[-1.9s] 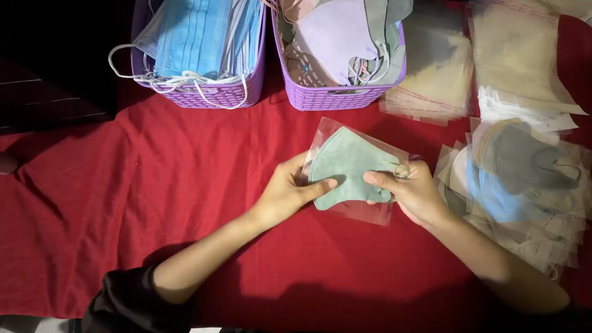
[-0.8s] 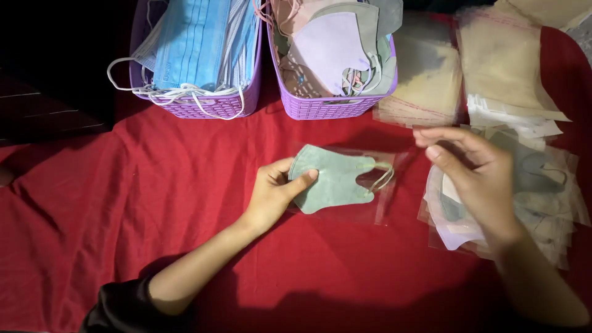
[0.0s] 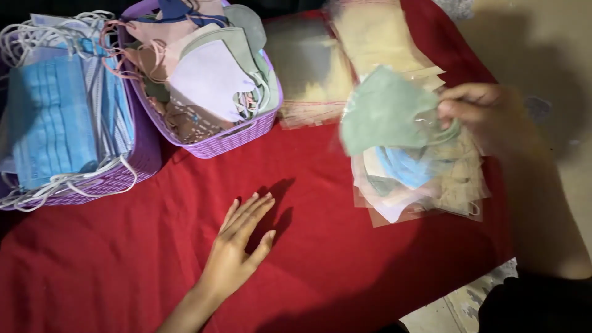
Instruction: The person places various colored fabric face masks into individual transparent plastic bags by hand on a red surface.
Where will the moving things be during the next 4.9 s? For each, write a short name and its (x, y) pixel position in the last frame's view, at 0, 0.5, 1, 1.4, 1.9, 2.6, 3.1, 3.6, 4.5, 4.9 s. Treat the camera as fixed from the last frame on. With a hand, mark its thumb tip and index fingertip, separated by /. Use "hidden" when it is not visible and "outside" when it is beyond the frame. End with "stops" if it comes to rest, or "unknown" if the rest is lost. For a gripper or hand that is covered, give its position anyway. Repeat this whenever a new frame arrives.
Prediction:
green face mask in clear bag: (390, 113) (407, 130) (406, 138) stops
lavender face mask: (211, 80) (211, 80) (211, 80) (211, 80) (219, 76) (164, 65) (273, 192) (271, 197) (275, 204) (276, 202)
clear plastic bag: hidden hidden hidden hidden hidden hidden hidden hidden (319, 79) (327, 167)
left hand: (272, 233)/(272, 202) (278, 235)/(267, 196) (278, 232)/(246, 181) (244, 152)/(261, 144) (221, 87)/(177, 46) (161, 77)/(170, 81) (263, 203)/(263, 211) (257, 202)/(266, 208) (253, 211)/(260, 197) (251, 208)/(262, 199)
right hand: (441, 108)/(437, 111) (436, 111)/(444, 95) (276, 231)/(266, 187) (277, 230)/(264, 188) (278, 232)/(264, 191) (278, 224)/(263, 188) (309, 164)/(301, 172) (314, 144)/(312, 134) (351, 98)/(345, 91) (365, 157)/(354, 152)

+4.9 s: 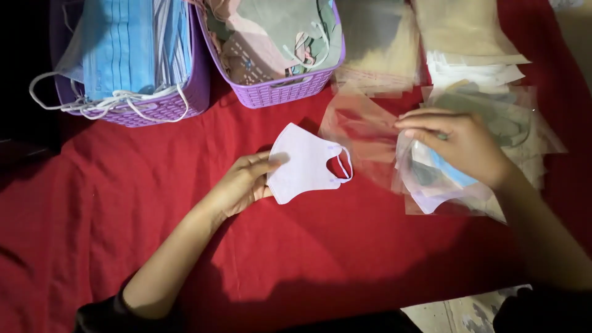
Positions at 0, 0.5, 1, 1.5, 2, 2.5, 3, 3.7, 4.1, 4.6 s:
lavender face mask: (304, 163) (304, 159) (298, 154) (311, 134) (305, 148) (305, 145) (302, 137) (299, 142) (298, 144) (314, 131)
clear plastic bag: (365, 137) (309, 163) (308, 159) (285, 137) (284, 134) (285, 132) (280, 130) (287, 135) (285, 135) (272, 134)
left hand: (280, 161)/(292, 157) (296, 166)/(301, 145) (290, 165)/(295, 144) (264, 145)/(271, 123) (267, 144)/(263, 128) (268, 146)/(263, 124) (256, 148)/(264, 149) (205, 131)/(263, 106) (270, 149)/(262, 112) (257, 136)/(256, 109)
right hand: (409, 134)/(399, 127) (345, 145)/(332, 134) (336, 115)/(323, 104) (337, 127)/(335, 109) (329, 141)/(329, 134) (329, 136)/(329, 128) (337, 124)/(322, 127) (321, 141)/(317, 135) (321, 141)/(317, 137) (343, 109)/(334, 116)

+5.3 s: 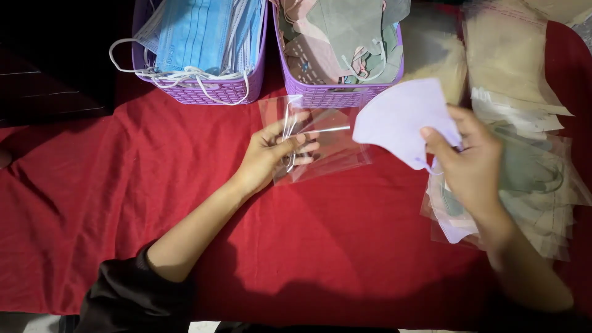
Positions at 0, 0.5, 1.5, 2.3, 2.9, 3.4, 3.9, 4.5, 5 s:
lavender face mask: (407, 120) (365, 160) (359, 166) (356, 166) (348, 165) (347, 162) (348, 165) (336, 162) (337, 173)
clear plastic bag: (314, 139) (332, 154) (341, 160) (349, 164) (344, 165) (350, 162) (355, 166) (343, 163) (344, 177)
left hand: (301, 140)/(305, 114) (321, 161)/(324, 131) (329, 169)/(331, 137) (336, 178)/(340, 139) (327, 167)/(333, 144) (336, 175)/(341, 153) (331, 162)/(339, 138) (315, 151)/(318, 145) (317, 161)/(321, 133)
right hand: (425, 130)/(436, 108) (391, 158)/(388, 138) (377, 160)/(378, 140) (371, 163)/(373, 137) (372, 170)/(372, 153) (371, 167)/(372, 152) (371, 169)/(372, 153) (374, 160)/(371, 146) (368, 166)/(365, 144)

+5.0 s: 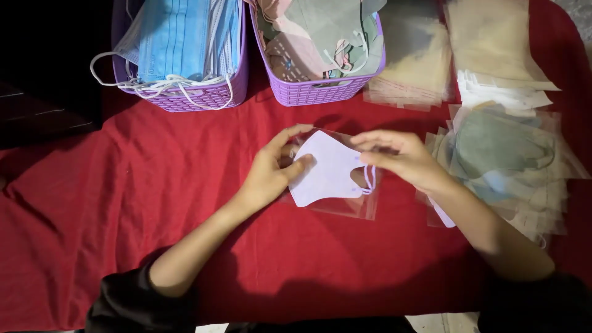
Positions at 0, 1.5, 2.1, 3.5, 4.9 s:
lavender face mask: (327, 168) (522, 152) stops
clear plastic bag: (335, 172) (527, 155) stops
pale grey-green face mask: (326, 20) (326, 20) (326, 20) (351, 134) (342, 155)
left hand: (309, 158)/(310, 129) (329, 182)/(317, 131) (335, 33)/(340, 29) (323, 140)/(327, 125) (318, 137)/(328, 128)
right hand: (360, 158)/(355, 137) (342, 174)/(340, 142) (332, 182)/(329, 148) (383, 132)/(385, 122) (391, 171)/(382, 164)

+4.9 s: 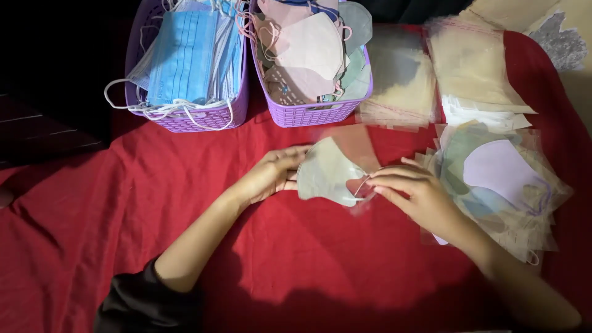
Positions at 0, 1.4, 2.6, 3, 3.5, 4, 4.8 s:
pale grey-green face mask: (329, 172) (334, 158) (338, 181) (334, 184) (333, 191) (352, 156) (376, 136)
clear plastic bag: (340, 165) (323, 150) (322, 162) (320, 164) (315, 177) (311, 171) (317, 170)
left hand: (307, 155)/(317, 147) (288, 146)/(300, 128) (297, 155)/(301, 145) (295, 154)/(302, 151) (301, 165)/(308, 145) (294, 160)/(299, 137) (294, 160)/(303, 138)
right hand: (377, 188)/(368, 181) (365, 157)/(358, 144) (354, 159)/(351, 158) (352, 163)/(353, 166) (347, 167)/(346, 165) (374, 164)/(373, 143) (407, 144)/(403, 142)

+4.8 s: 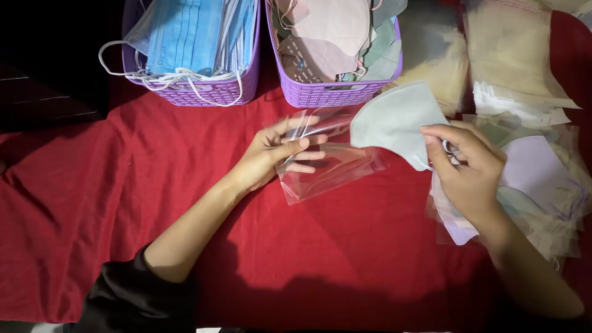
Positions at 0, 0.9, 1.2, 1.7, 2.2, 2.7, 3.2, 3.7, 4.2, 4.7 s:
pale grey-green face mask: (400, 122) (366, 163) (363, 168) (361, 169) (355, 168) (358, 159) (355, 166) (353, 163) (354, 159) (355, 156)
clear plastic bag: (328, 155) (338, 160) (337, 165) (340, 162) (341, 161) (343, 155) (351, 162) (348, 161) (354, 160) (357, 159)
left hand: (305, 144)/(316, 119) (320, 158)/(331, 128) (323, 160)/(329, 130) (330, 164)/(332, 130) (327, 163)/(319, 124) (328, 159)/(323, 122) (337, 161)/(340, 132) (337, 163)/(336, 135) (334, 161)/(336, 136) (333, 160)/(335, 142)
right hand: (431, 134)/(427, 131) (399, 162)/(392, 155) (390, 157)/(384, 142) (384, 157)/(377, 133) (377, 160)/(379, 141) (383, 168)/(382, 157) (378, 167)/(376, 154) (372, 161)/(374, 148) (375, 159)/(375, 149) (373, 168)/(378, 145)

